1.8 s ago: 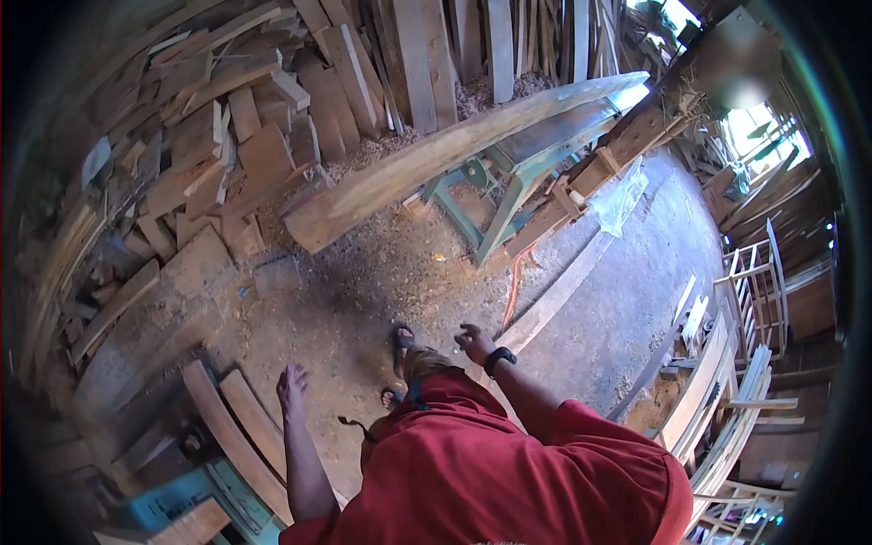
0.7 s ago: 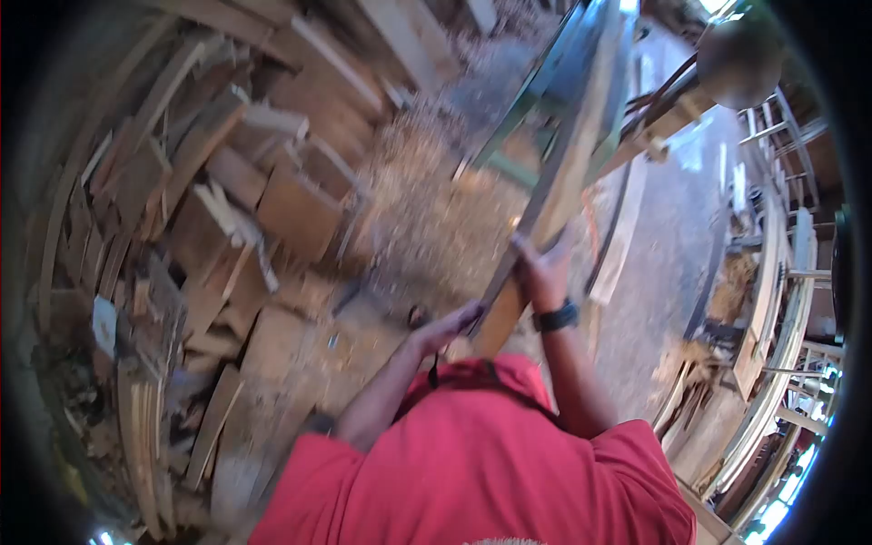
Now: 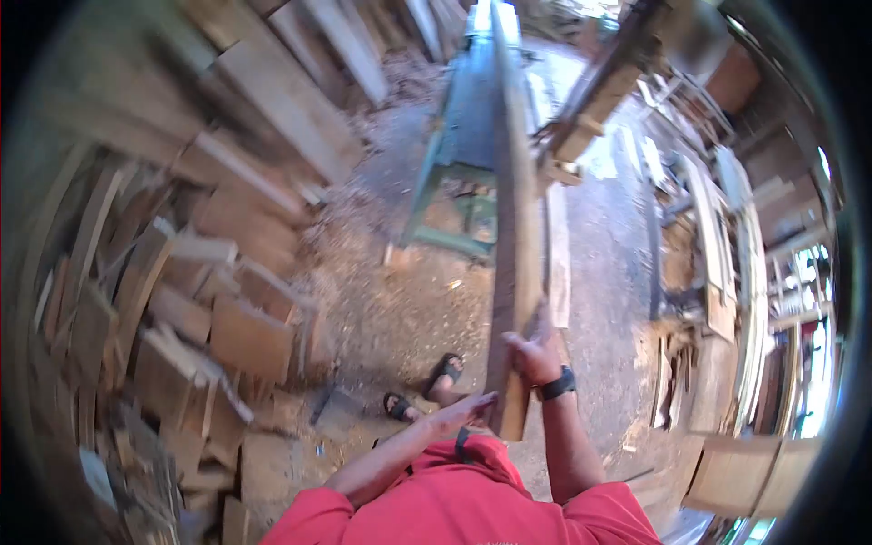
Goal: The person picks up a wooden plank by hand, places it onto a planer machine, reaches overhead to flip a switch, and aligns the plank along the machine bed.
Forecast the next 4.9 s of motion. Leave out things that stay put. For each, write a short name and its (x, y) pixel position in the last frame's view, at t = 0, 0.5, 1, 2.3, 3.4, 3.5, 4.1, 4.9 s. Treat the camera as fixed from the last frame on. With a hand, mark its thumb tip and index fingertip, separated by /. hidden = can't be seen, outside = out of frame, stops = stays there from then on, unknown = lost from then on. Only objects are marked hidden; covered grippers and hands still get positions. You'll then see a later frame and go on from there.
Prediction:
long wooden plank: (515, 177) (520, 181) (530, 152) (521, 184) (525, 145) (524, 142) (525, 161) (533, 171)
left hand: (483, 398)/(498, 395) (461, 306)/(468, 311) (562, 295)/(567, 294) (554, 308)/(554, 305) (543, 307)/(549, 301) (544, 308)/(550, 301) (545, 305)/(549, 300) (515, 241)/(521, 233)
right hand: (506, 337)/(536, 296) (504, 338)/(544, 300) (504, 342)/(542, 304) (549, 463)/(546, 454) (498, 376)/(538, 356) (499, 379)/(539, 361) (501, 376)/(548, 356) (497, 418)/(545, 386)

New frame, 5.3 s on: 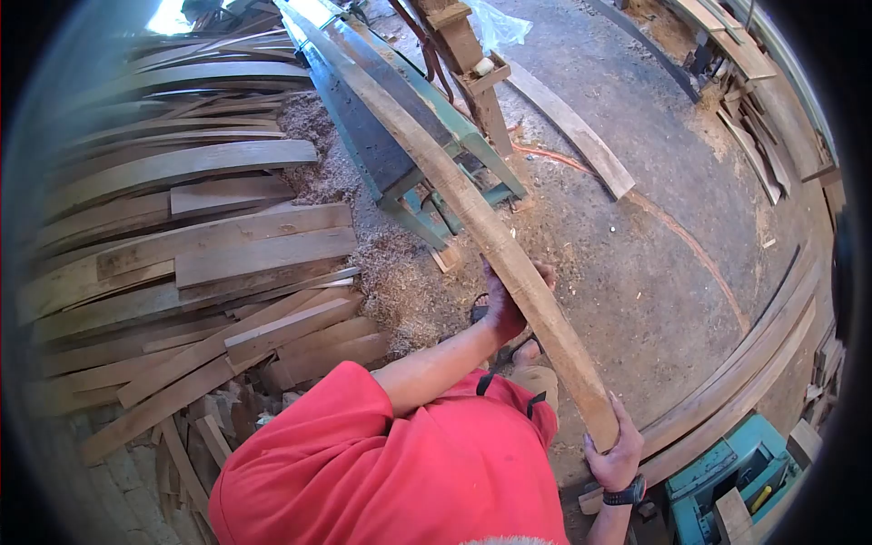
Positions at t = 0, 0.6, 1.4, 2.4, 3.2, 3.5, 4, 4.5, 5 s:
long wooden plank: (436, 166) (477, 198) (486, 203) (424, 156) (391, 121) (379, 118) (390, 78) (383, 75) (373, 79)
left hand: (492, 257)/(535, 259) (476, 212)/(534, 213) (521, 219)/(559, 219) (463, 253)/(517, 252) (457, 275)/(475, 280) (404, 316)/(407, 321) (349, 321)/(356, 326) (351, 299)/(360, 304) (295, 119)/(297, 111)
right hand: (587, 439)/(617, 395) (628, 489)/(681, 435) (626, 518)/(701, 451) (573, 440)/(606, 404) (542, 381)/(571, 310) (401, 277)/(413, 209) (392, 159)/(404, 115) (386, 151)/(405, 116) (376, 144)/(407, 115)

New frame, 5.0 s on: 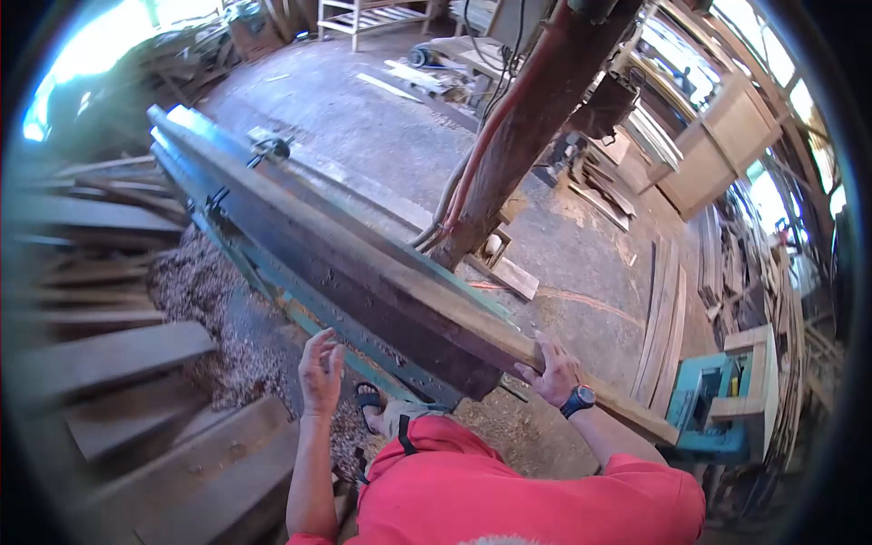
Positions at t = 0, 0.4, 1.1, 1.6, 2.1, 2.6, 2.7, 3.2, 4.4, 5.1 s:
long wooden plank: (375, 266) (351, 254) (310, 228) (293, 233) (272, 215) (276, 217) (281, 214) (295, 225) (298, 224) (305, 228)
left hand: (340, 348)/(330, 332) (406, 309)/(404, 269) (402, 301)/(402, 270) (363, 305)/(371, 276) (342, 278)/(344, 258) (359, 267)/(358, 244) (364, 268)/(360, 249) (359, 265)/(362, 240) (360, 264)/(369, 241) (357, 268)/(370, 245)
right hand: (520, 366)/(541, 332) (519, 367)/(542, 344) (517, 363)/(547, 342) (488, 376)/(519, 354) (452, 348)/(487, 333) (468, 329)/(490, 326) (465, 329)/(485, 327) (465, 328)/(486, 322) (710, 113)/(712, 112) unknown

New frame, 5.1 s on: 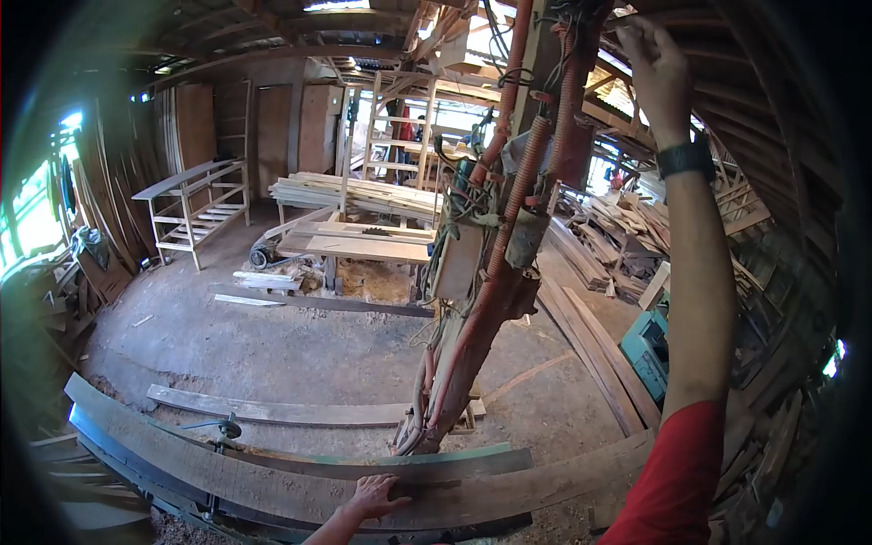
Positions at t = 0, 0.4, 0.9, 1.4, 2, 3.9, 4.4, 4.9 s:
long wooden plank: (341, 499) (367, 509) stops
left hand: (408, 499)/(396, 477) (329, 326)/(344, 348) (476, 55)/(458, 63) (496, 47)/(495, 67) (494, 34)/(489, 47) unknown
right hand: (617, 31)/(621, 14) outside outside stops

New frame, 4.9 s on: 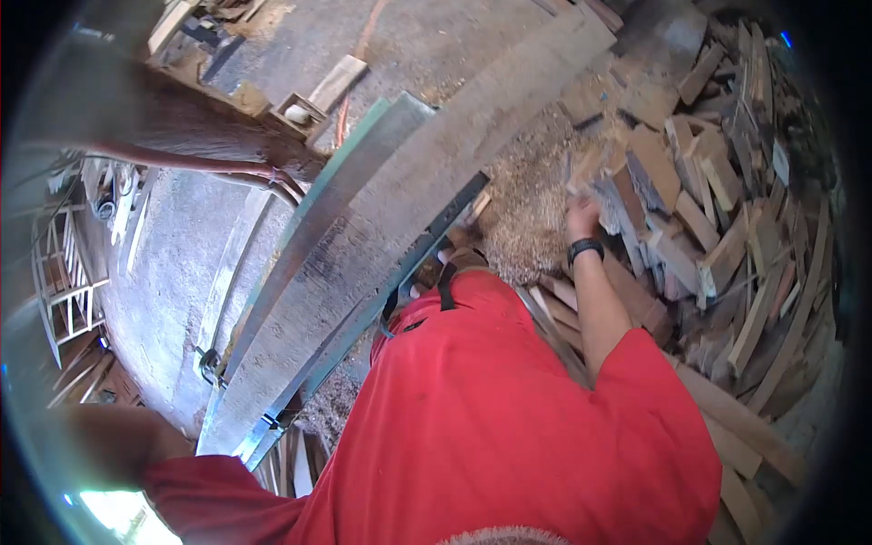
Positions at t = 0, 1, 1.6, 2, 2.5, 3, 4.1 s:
long wooden plank: (347, 266) (372, 226) (374, 250) (386, 262) (415, 246) (417, 243) (360, 232)
right hand: (564, 215)/(566, 218) (601, 203)/(600, 195) (587, 16)/(585, 5) (572, 12)/(560, 5) (586, 21)/(566, 26) (590, 20)/(569, 30) (563, 7)/(557, 16)

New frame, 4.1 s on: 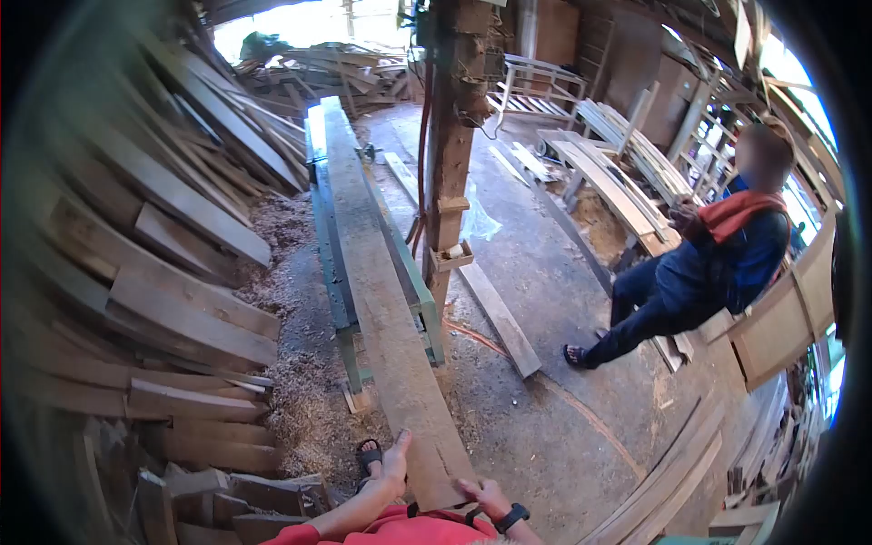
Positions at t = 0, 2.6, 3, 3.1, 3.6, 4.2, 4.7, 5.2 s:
long wooden plank: (375, 279) hidden (369, 270) (368, 270) (352, 215) stops

